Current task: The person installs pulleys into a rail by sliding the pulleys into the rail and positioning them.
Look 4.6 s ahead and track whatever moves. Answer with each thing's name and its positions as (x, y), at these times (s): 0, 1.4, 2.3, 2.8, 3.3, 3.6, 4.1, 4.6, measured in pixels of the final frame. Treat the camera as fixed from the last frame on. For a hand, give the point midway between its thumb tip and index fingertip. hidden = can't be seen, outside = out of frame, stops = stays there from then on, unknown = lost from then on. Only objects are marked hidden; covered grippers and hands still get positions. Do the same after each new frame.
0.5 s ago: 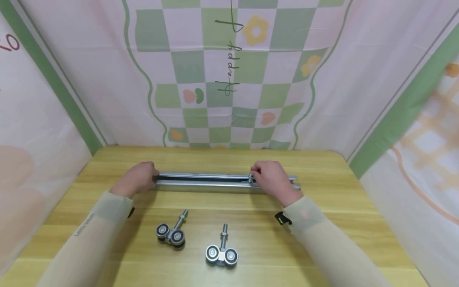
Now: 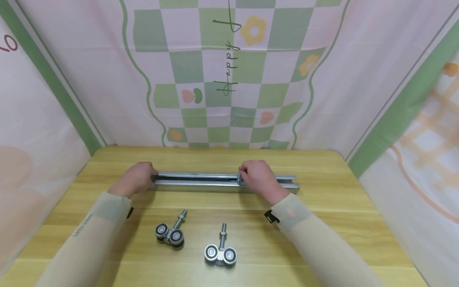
metal four-wheel pulley with bolt: (240, 179) (222, 178) (212, 178) (209, 177) (201, 177) (196, 177) (188, 177) (181, 177)
right hand: (249, 171) (232, 173) (220, 170) (217, 170) (210, 171) (205, 173) (197, 171) (191, 172)

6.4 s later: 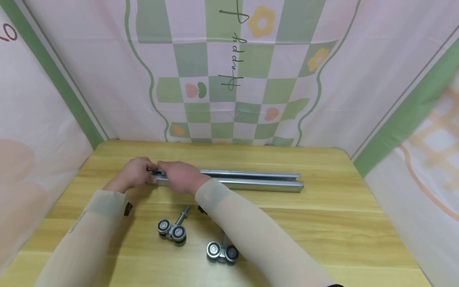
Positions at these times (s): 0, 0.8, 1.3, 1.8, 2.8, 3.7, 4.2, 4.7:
metal four-wheel pulley with bolt: (222, 250) (222, 250) (222, 250) (222, 250) (222, 250) (223, 251) (224, 252) (235, 251)
right hand: (173, 170) (169, 171) (197, 177) (231, 198) (236, 232) (234, 236) (238, 238) (248, 235)

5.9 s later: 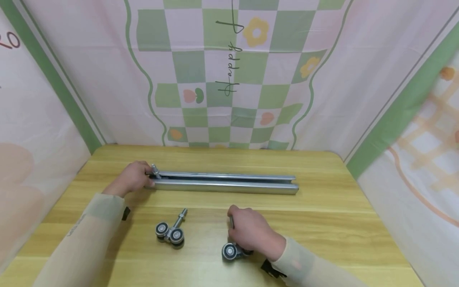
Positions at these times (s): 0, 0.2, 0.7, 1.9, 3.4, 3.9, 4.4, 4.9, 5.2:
metal four-wheel pulley with bolt: (235, 250) (235, 247) (237, 237) (247, 233) (249, 233) (251, 232) (258, 225) (269, 218) (278, 212)
right hand: (241, 223) (242, 219) (248, 214) (260, 223) (265, 224) (266, 222) (273, 215) (283, 207) (294, 201)

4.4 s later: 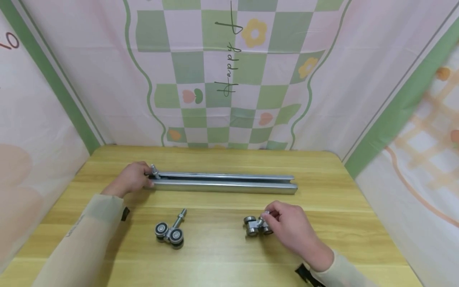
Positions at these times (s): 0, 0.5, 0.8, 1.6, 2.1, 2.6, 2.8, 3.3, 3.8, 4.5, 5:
metal four-wheel pulley with bolt: (257, 225) (268, 217) (278, 211) (295, 208) (294, 208) (302, 206) (305, 204) (311, 196) (311, 188) (305, 186) (302, 186)
right hand: (272, 215) (282, 207) (293, 201) (311, 197) (310, 197) (317, 195) (321, 192) (327, 184) (327, 175) (318, 173) (316, 172)

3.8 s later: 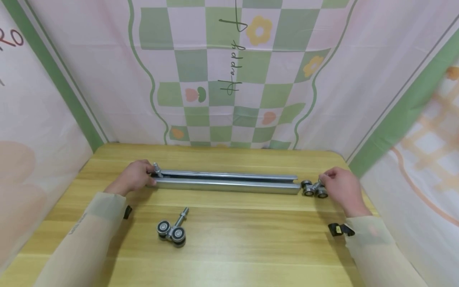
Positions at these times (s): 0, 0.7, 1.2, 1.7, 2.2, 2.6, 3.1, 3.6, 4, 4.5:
metal four-wheel pulley with bolt: (315, 188) (308, 186) (305, 186) (302, 184) (300, 183) (297, 182) (295, 181) (289, 179) (287, 178) (280, 179)
right hand: (331, 176) (321, 173) (319, 172) (315, 172) (314, 172) (309, 171) (308, 171) (302, 171) (300, 171) (292, 170)

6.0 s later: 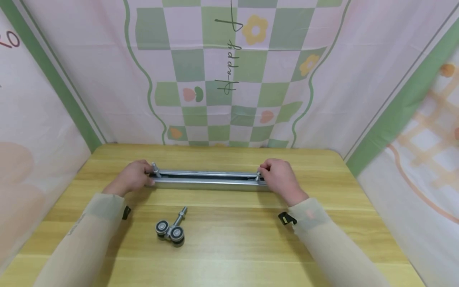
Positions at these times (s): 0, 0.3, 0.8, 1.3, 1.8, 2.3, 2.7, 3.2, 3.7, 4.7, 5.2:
metal four-wheel pulley with bolt: (258, 177) (255, 176) (244, 177) (236, 177) (228, 176) (221, 176) (217, 176) (210, 176) (200, 175) (189, 175) (185, 174)
right hand: (269, 169) (264, 168) (255, 169) (246, 170) (240, 172) (234, 174) (228, 173) (221, 173) (211, 174) (200, 172) (196, 171)

